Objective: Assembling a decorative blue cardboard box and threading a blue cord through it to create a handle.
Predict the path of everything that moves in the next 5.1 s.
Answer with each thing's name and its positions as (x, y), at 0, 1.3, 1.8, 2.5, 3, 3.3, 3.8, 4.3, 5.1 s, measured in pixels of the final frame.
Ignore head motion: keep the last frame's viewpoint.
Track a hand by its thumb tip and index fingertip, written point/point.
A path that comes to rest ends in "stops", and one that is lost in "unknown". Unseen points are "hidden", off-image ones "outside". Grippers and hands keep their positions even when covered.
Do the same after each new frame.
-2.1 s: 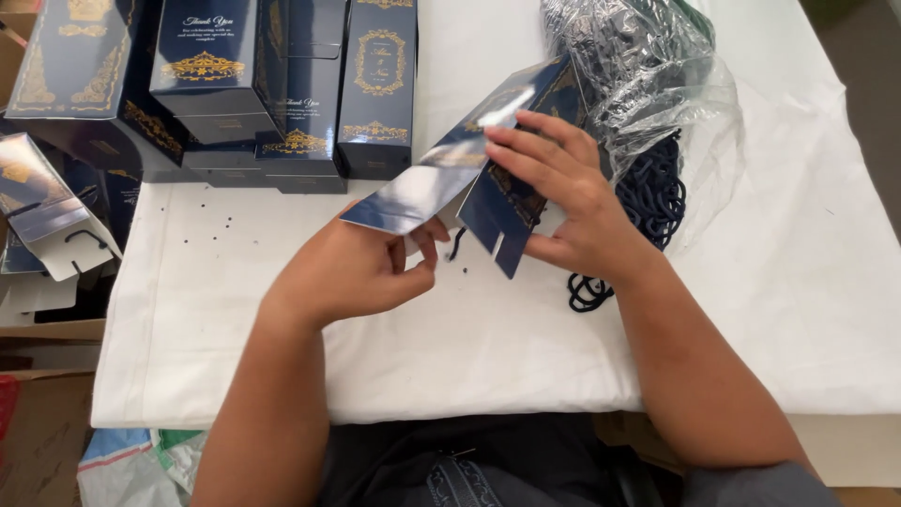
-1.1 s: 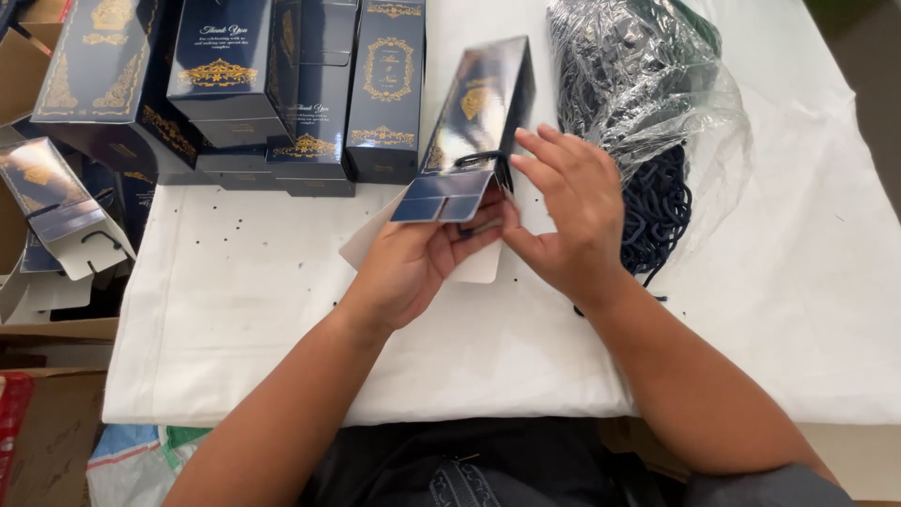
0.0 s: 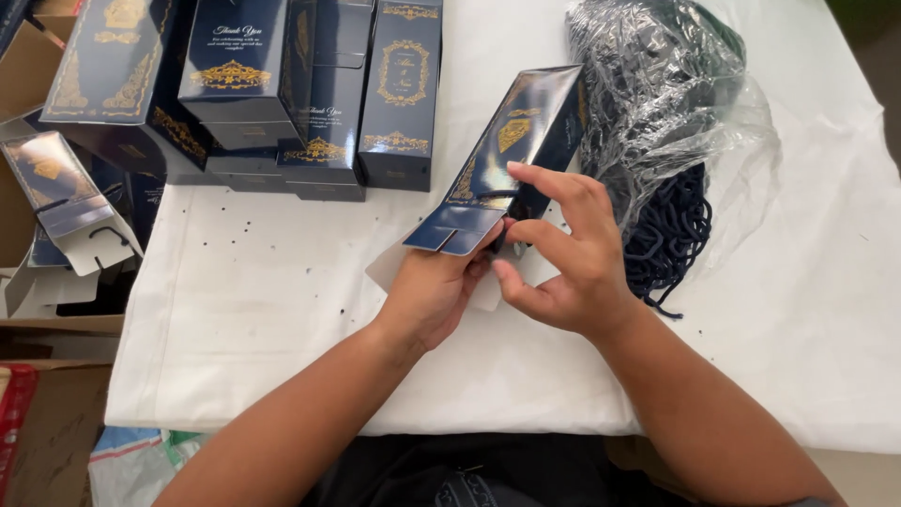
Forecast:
navy and gold cardboard gift box: (510, 158) (495, 159) (507, 159) (515, 155) (516, 150) (516, 149) (513, 147) (522, 144) (520, 151)
navy handle cord: (498, 200) (498, 199) (506, 198) (515, 191) (524, 190) (521, 190) (508, 192) (512, 193) (525, 189)
left hand: (504, 214)/(511, 217) (488, 212)/(465, 211) (481, 210)/(470, 211) (487, 213)/(477, 217) (496, 220)/(490, 224) (489, 223)/(481, 225) (473, 219)/(443, 203) (478, 211)/(435, 189) (494, 218)/(499, 209)
right hand: (489, 253)/(511, 239) (488, 230)/(483, 232) (472, 236)/(472, 233) (499, 216)/(495, 215) (510, 213)/(516, 208) (502, 212)/(507, 219) (489, 212)/(495, 213) (497, 206)/(502, 214) (511, 217)/(518, 235)

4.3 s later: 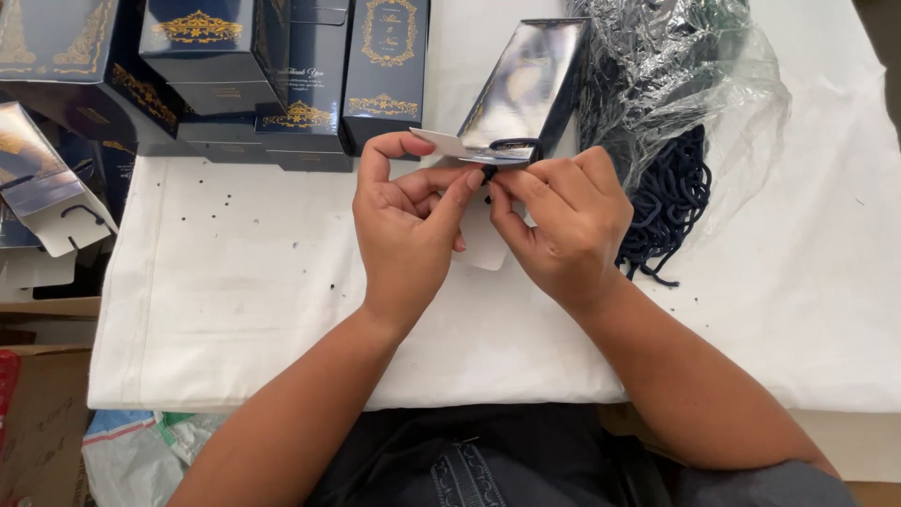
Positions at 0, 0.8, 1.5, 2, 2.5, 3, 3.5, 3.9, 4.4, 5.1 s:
navy and gold cardboard gift box: (521, 99) (518, 107) (512, 108) (513, 112) (512, 106) (509, 105) (503, 114) stops
navy handle cord: (510, 154) (524, 149) (518, 154) (517, 156) (513, 160) (510, 155) (504, 161) (502, 168) (521, 163) (516, 171)
left hand: (474, 173)/(427, 150) (491, 180)/(496, 171) (498, 201)/(489, 183) (496, 192)/(487, 187) (492, 190)/(490, 184) (489, 195)/(483, 185) (506, 200)/(487, 191) (496, 198)/(479, 191) (497, 203)/(498, 192) (486, 213)/(482, 202)
right hand: (494, 168)/(499, 176) (509, 180)/(516, 199) (515, 201)/(509, 207) (504, 192)/(507, 194) (512, 192)/(509, 199) (510, 191)/(498, 191) (497, 183)/(501, 186) (495, 182)/(501, 195) (517, 178)/(524, 199) (512, 182)/(520, 200)

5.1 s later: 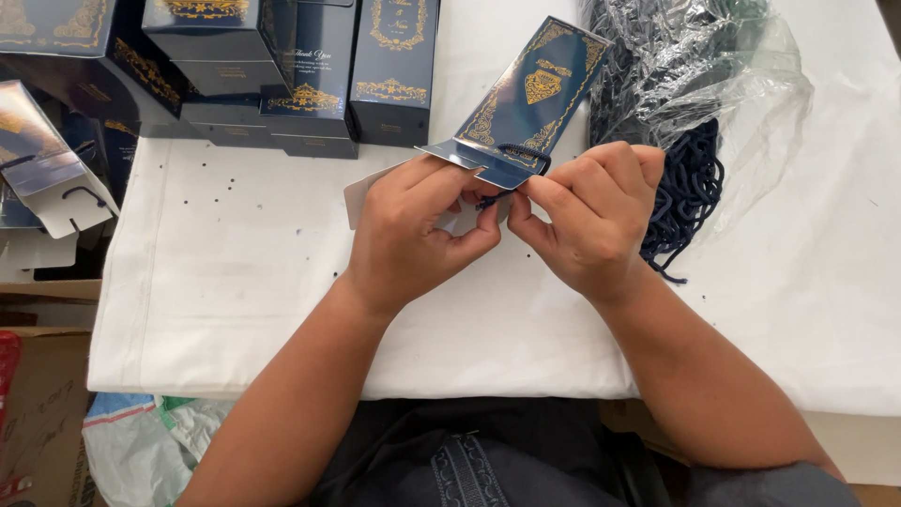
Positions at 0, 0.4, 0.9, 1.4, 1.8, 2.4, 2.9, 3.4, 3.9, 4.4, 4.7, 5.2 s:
navy and gold cardboard gift box: (521, 106) (519, 103) (520, 105) (517, 102) (522, 100) (526, 109) (526, 112) (528, 110) (506, 142) (503, 78) (309, 100) (466, 87)
navy handle cord: (527, 161) (525, 156) (519, 159) (516, 159) (519, 157) (530, 160) (519, 168) (519, 167) (487, 202) (475, 184) (479, 217) (450, 185)
left hand: (494, 203)/(491, 191) (506, 202)/(502, 188) (490, 198)/(481, 186) (493, 190)/(492, 187) (483, 182)/(476, 188) (501, 196)/(488, 189) (473, 198)/(484, 193) (472, 198)/(459, 211) (477, 181)/(458, 117) (469, 199)/(399, 47) (501, 211)/(486, 143) (485, 207)/(374, 51)
right hand: (522, 172)/(529, 190) (518, 176)/(517, 189) (517, 175)/(510, 175) (515, 170)/(507, 174) (515, 170)/(514, 176) (517, 168)/(531, 202) (501, 180)/(524, 202) (507, 175)/(530, 208) (537, 174)/(535, 176) (593, 205)/(544, 170) (562, 265)/(543, 101) (494, 260)/(488, 145)

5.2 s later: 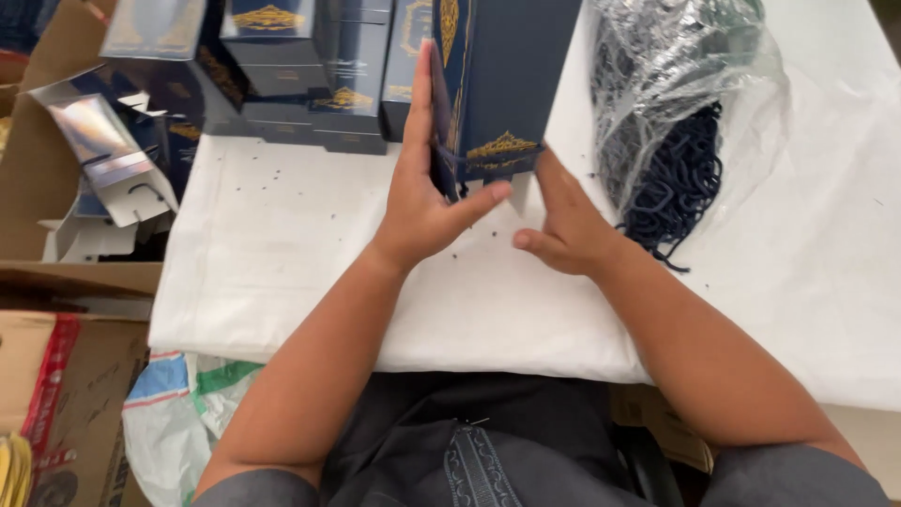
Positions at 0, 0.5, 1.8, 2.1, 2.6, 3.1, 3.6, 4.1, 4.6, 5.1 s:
navy and gold cardboard gift box: (496, 82) (101, 126) (70, 34) (70, 34) (70, 34) (70, 34) hidden hidden hidden hidden
navy handle cord: (479, 165) (122, 183) hidden hidden hidden hidden hidden hidden hidden hidden
navy and gold cardboard gift box: hidden hidden hidden hidden hidden (594, 27) (511, 110) (564, 134) stops
navy handle cord: hidden hidden hidden hidden hidden hidden hidden hidden (735, 195) (670, 300)
left hand: (509, 178)/(422, 49) (122, 202)/(92, 202) (404, 137)/(420, 152) (487, 201)/(471, 207) (486, 209)/(477, 209) (496, 182)/(481, 96) (504, 175)/(480, 99) (502, 176)/(504, 135) (561, 318)/(529, 285) (577, 307)/(521, 280)
right hand: (515, 234)/(513, 136) (548, 181)/(523, 138) (522, 190)/(503, 167) (536, 162)/(534, 134) unknown

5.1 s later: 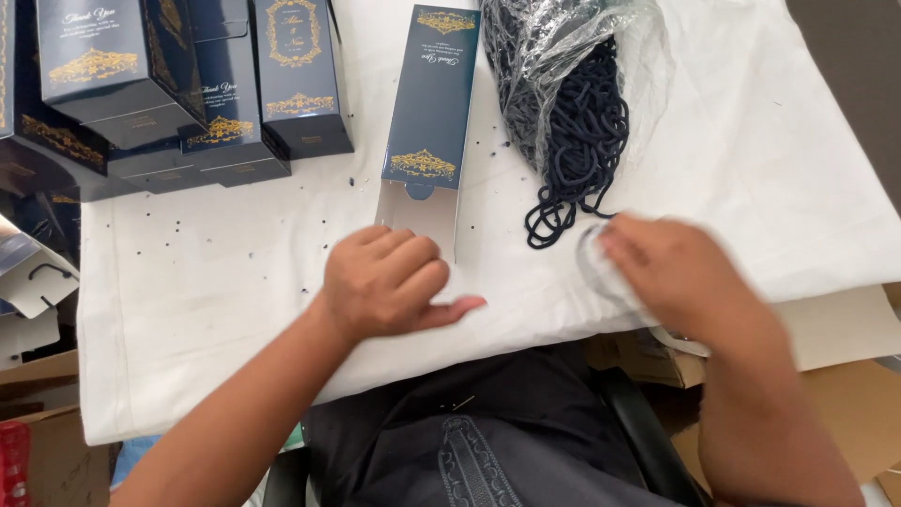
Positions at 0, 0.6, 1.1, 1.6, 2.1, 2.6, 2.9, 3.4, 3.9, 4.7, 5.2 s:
navy and gold cardboard gift box: (429, 120) (429, 120) (429, 134) (412, 99) (414, 103) (418, 100) (412, 99) (408, 98) (410, 97) (414, 98) (422, 106)
navy handle cord: (591, 253) (519, 371) (554, 297) (500, 253) (504, 243) (505, 243) (501, 242) (497, 243) (497, 244) (504, 246) (514, 252)
left hand: (484, 299)/(426, 286) (456, 377)/(470, 387) (484, 271)/(432, 220) (423, 178)/(430, 147) (426, 191)/(422, 159) (438, 199)/(431, 162) (432, 192)/(425, 155) (429, 186)/(426, 152) (398, 192)/(427, 157) (426, 178)/(432, 173) (426, 198)/(431, 198)
right hand: (606, 239)/(606, 266) (609, 382)/(578, 378) (535, 244)/(532, 263) (456, 149)/(453, 145) (454, 154)/(452, 156) (452, 158)/(456, 161) (449, 158)/(447, 158) (447, 149)/(447, 150) (451, 152)/(453, 153) (446, 168)/(452, 175) (449, 180)/(452, 184)

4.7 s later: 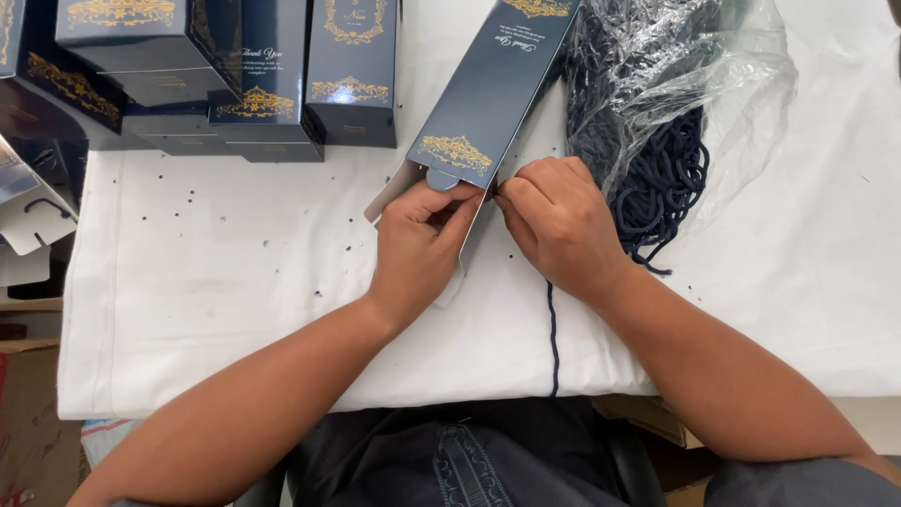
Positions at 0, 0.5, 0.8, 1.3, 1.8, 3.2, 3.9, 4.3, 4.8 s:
left hand: (478, 197)/(485, 192) (468, 212)/(473, 213) (472, 211)/(473, 214) (478, 211)/(473, 218) (480, 202)/(478, 206) (476, 202)/(471, 204) (478, 205)/(476, 212) (491, 196)/(490, 192) (491, 197)/(476, 206)

